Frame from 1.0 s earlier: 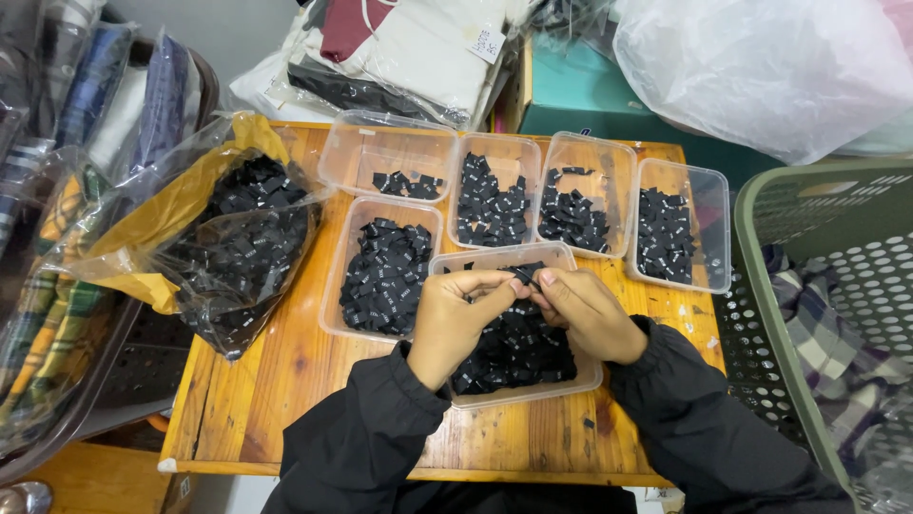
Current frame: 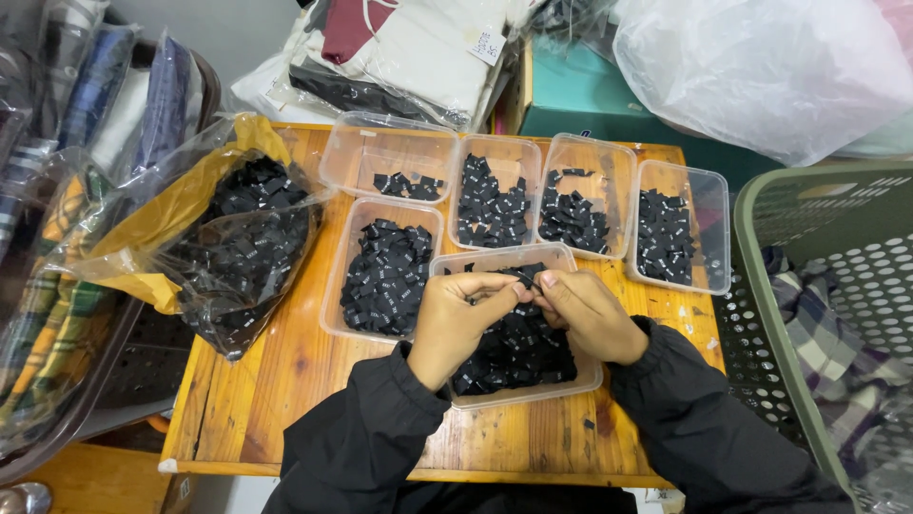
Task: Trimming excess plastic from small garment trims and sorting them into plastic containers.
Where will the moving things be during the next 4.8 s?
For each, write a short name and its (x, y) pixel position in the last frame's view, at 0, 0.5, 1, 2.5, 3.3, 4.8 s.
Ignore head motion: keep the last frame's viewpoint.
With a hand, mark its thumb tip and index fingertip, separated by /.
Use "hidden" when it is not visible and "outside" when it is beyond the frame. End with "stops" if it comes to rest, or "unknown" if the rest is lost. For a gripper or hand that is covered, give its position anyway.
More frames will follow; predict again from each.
small black thread snips: hidden (557, 277) (642, 225) (586, 274) hidden (568, 283)
left hand: (527, 288)/(527, 275) (515, 285)/(528, 275) (501, 290)/(541, 284) (525, 287)/(527, 283) stops
right hand: (544, 266)/(553, 321) (536, 277)/(527, 264) (597, 224)/(595, 228) (616, 252)/(549, 268) (551, 277)/(550, 325) (528, 300)/(526, 291)

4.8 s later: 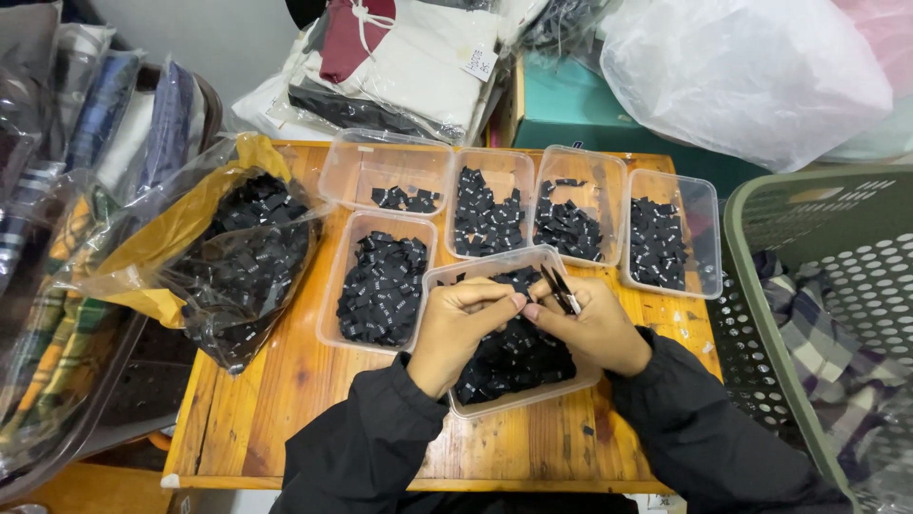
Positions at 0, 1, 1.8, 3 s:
right hand: (522, 308)/(520, 298) (552, 273)/(529, 315) (549, 274)/(541, 325) (536, 277)/(526, 271)

